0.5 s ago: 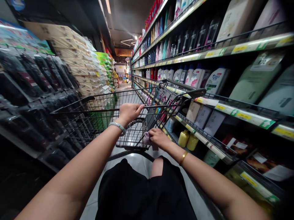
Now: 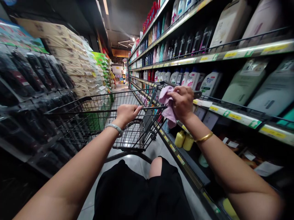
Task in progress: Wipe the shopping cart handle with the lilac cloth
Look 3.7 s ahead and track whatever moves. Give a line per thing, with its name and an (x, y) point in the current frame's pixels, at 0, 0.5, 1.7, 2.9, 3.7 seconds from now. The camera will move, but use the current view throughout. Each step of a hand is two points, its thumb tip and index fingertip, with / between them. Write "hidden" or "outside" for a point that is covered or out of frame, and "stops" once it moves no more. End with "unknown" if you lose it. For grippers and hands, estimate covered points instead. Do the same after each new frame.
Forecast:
lilac cloth: (168, 104) (161, 113) (160, 110) (165, 109) (165, 109)
left hand: (142, 106)/(136, 113) (142, 107)/(135, 113) (143, 122)/(131, 97) (143, 169)/(118, 122) (199, 195)/(196, 161)
right hand: (171, 95)/(168, 94) (152, 103)/(158, 107) (161, 120)/(168, 99) (164, 171)/(190, 120) (216, 214)/(213, 179)

